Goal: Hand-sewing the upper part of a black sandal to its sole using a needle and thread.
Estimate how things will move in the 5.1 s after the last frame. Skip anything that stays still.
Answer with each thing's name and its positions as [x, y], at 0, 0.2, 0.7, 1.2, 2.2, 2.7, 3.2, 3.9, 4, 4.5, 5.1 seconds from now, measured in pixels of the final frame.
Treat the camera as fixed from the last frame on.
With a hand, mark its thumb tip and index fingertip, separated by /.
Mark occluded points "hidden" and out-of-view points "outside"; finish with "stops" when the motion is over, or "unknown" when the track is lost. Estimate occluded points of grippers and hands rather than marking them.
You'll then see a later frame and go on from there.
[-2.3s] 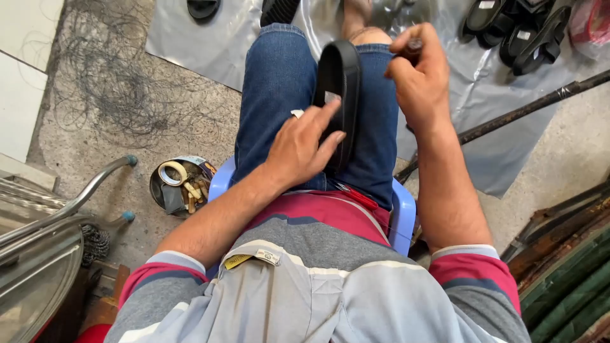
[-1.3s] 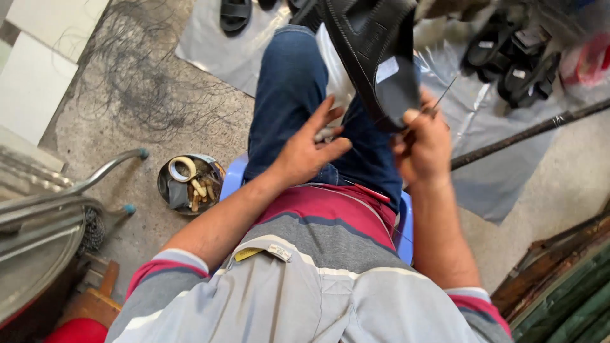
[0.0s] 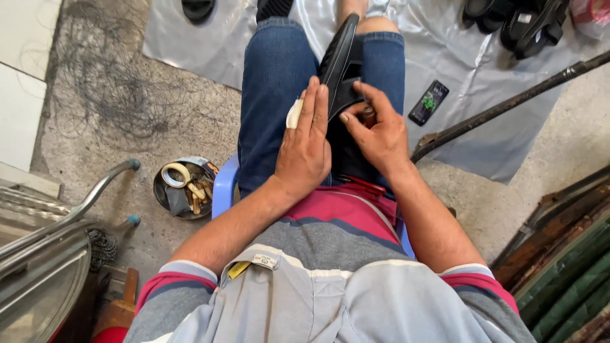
black sandal: [341, 69] [342, 72] [333, 72] [328, 86] [335, 96] [333, 96] [334, 96] [331, 103] stops
wooden-handled sewing awl: [367, 113] [365, 110] [358, 116] hidden hidden hidden hidden [367, 150] [370, 151] [361, 156] [361, 156]
thin sewing thread: hidden hidden hidden [370, 207] [370, 207] [370, 207] [370, 207] hidden hidden hidden [310, 156]
left hand: [318, 131]/[325, 93] [323, 134]/[327, 97] [328, 134]/[329, 97] [308, 162]/[307, 116] [324, 162]/[328, 120] [325, 162]/[329, 119] [335, 158]/[338, 118] [326, 156]/[316, 113] [299, 169]/[299, 162] [283, 205]/[290, 198] [247, 164]/[232, 116]
right hand: [344, 117]/[357, 83] [347, 114]/[354, 79] [357, 111]/[348, 100] [366, 127]/[357, 102] [363, 161]/[343, 152] [362, 160]/[339, 151] [369, 153]/[346, 143] [357, 149]/[351, 143] [356, 150]/[351, 144] [308, 222]/[296, 180] [384, 172]/[381, 167]

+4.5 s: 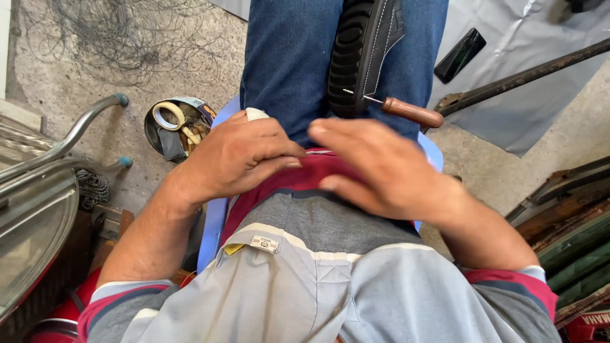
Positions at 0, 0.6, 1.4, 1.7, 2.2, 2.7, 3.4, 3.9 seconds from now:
black sandal: [364, 48] [364, 48] [364, 48] [364, 48] [364, 48] [384, 32] [381, 54] [413, 19]
thin sewing thread: hidden [331, 107] [346, 102] [319, 71] [312, 33] [325, 42] [390, 92] [390, 92]
red thread snips: [380, 147] [380, 147] [380, 147] hidden hidden hidden [375, 141] [415, 144]
left hand: [296, 162]/[304, 155] [254, 109]/[239, 43] [344, 121]/[350, 114] [276, 45]/[271, 24] [335, 98]/[328, 79] [336, 110]/[358, 65] [364, 124]/[359, 44] [360, 115]/[369, 60]
right hand: [325, 186]/[316, 134] [427, 133]/[422, 127] [357, 95]/[366, 94] [372, 122]/[370, 96] [371, 114]/[367, 92] [395, 127]/[373, 96] [377, 154]/[376, 127] [420, 158]/[417, 143]

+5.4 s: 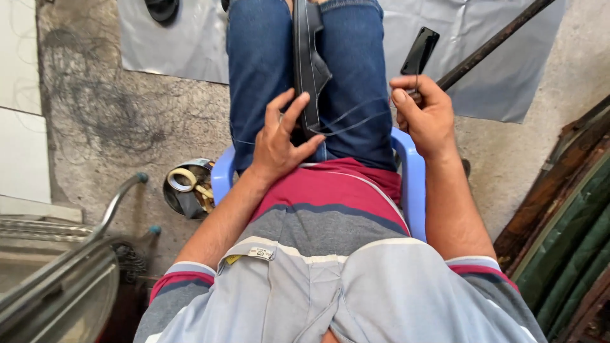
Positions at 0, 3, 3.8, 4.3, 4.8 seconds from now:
black sandal: [309, 65] [311, 43] [311, 55] stops
wooden-handled sewing awl: [414, 97] outside [333, 132] [340, 125] hidden
thin sewing thread: [355, 118] [352, 66] [354, 83] [353, 82] [327, 70]
left hand: [322, 137]/[305, 97] [311, 120]/[302, 71] [295, 111]/[299, 90] [283, 117]/[297, 96] [289, 116]/[280, 81]
right hand: [396, 92]/[395, 82] [418, 4]/outside [320, 130]/[314, 126] [325, 121]/[319, 118] [349, 110]/[336, 90]

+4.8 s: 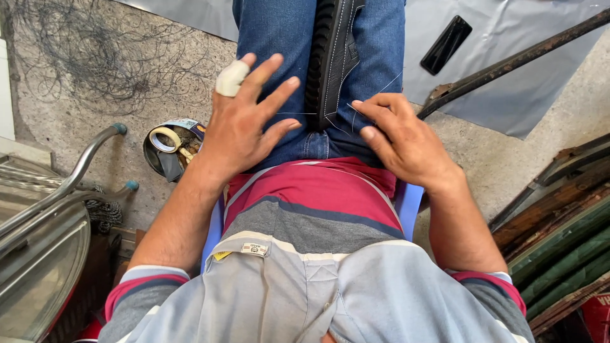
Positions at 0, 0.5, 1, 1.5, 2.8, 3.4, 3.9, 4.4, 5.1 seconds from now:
thin sewing thread: [367, 102] [367, 102] [367, 102] hidden [305, 126] [316, 111] [347, 79] [352, 103] [331, 112]
left hand: [297, 121]/[294, 82] [324, 128]/[322, 74] [325, 127]/[322, 73] [334, 125]/[330, 73] [286, 146]/[288, 138] [311, 120]/[306, 95] [303, 118]/[332, 86] [342, 132]/[340, 94] [323, 112]/[327, 104]
right hand: [366, 131]/[356, 103] [359, 119]/[335, 105] [362, 121]/[336, 105] [359, 113]/[338, 103] [347, 112]/[330, 99] [345, 117]/[329, 100] [363, 127]/[339, 93] [385, 116]/[365, 80] [338, 115]/[330, 87]

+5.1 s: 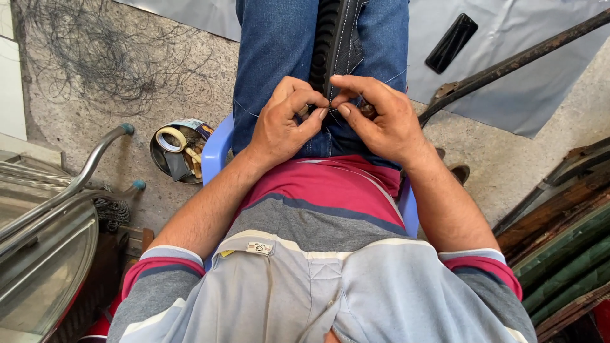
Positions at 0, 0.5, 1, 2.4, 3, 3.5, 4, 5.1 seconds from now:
wooden-handled sewing awl: [362, 108] [345, 114] hidden [350, 104] [357, 98] [357, 105] [350, 104] [363, 119]
thin sewing thread: [331, 109] [332, 117] [387, 101] [330, 119] hidden hidden hidden [329, 109]
left hand: [324, 110]/[328, 101] [321, 128]/[326, 128] [319, 127]/[324, 126] [301, 117]/[309, 105] [299, 120]/[314, 118] [328, 117]/[312, 77] [315, 116]/[311, 79] [288, 114]/[301, 87]
right hand: [338, 112]/[330, 84] [339, 122]/[343, 110] [594, 95]/[590, 89] [334, 98]/[333, 92] [336, 94]/[337, 88] [335, 99]/[337, 94] [329, 98]/[331, 93] [344, 122]/[345, 113]

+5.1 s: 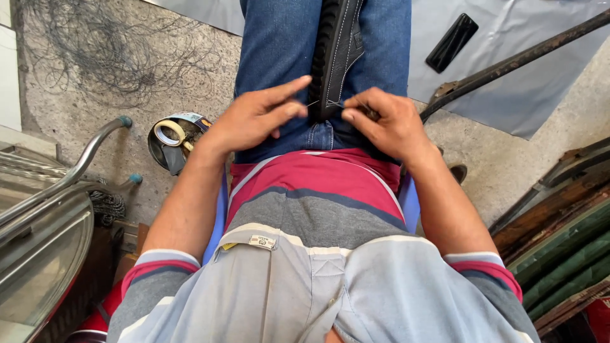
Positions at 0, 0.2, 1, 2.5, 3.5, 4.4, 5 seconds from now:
black sandal: [335, 50] [335, 50] [340, 45] [338, 44] [338, 46] [345, 41] [348, 52]
wooden-handled sewing awl: [365, 112] hidden hidden hidden hidden hidden [394, 136]
thin sewing thread: [332, 103] [344, 105] [315, 102] hidden [299, 110] [336, 116] [365, 120]
left hand: [292, 105]/[304, 80] [210, 62]/[223, 75] [325, 117]/[329, 64] [326, 111]/[327, 58] [279, 125]/[277, 121] [306, 107]/[342, 67] [338, 120]/[348, 82]
right hand: [346, 116]/[348, 106] [385, 111]/[379, 87] [364, 105]/[339, 92] [356, 98]/[337, 89] [346, 97]/[330, 87] [363, 113]/[339, 88] [375, 140]/[382, 92]

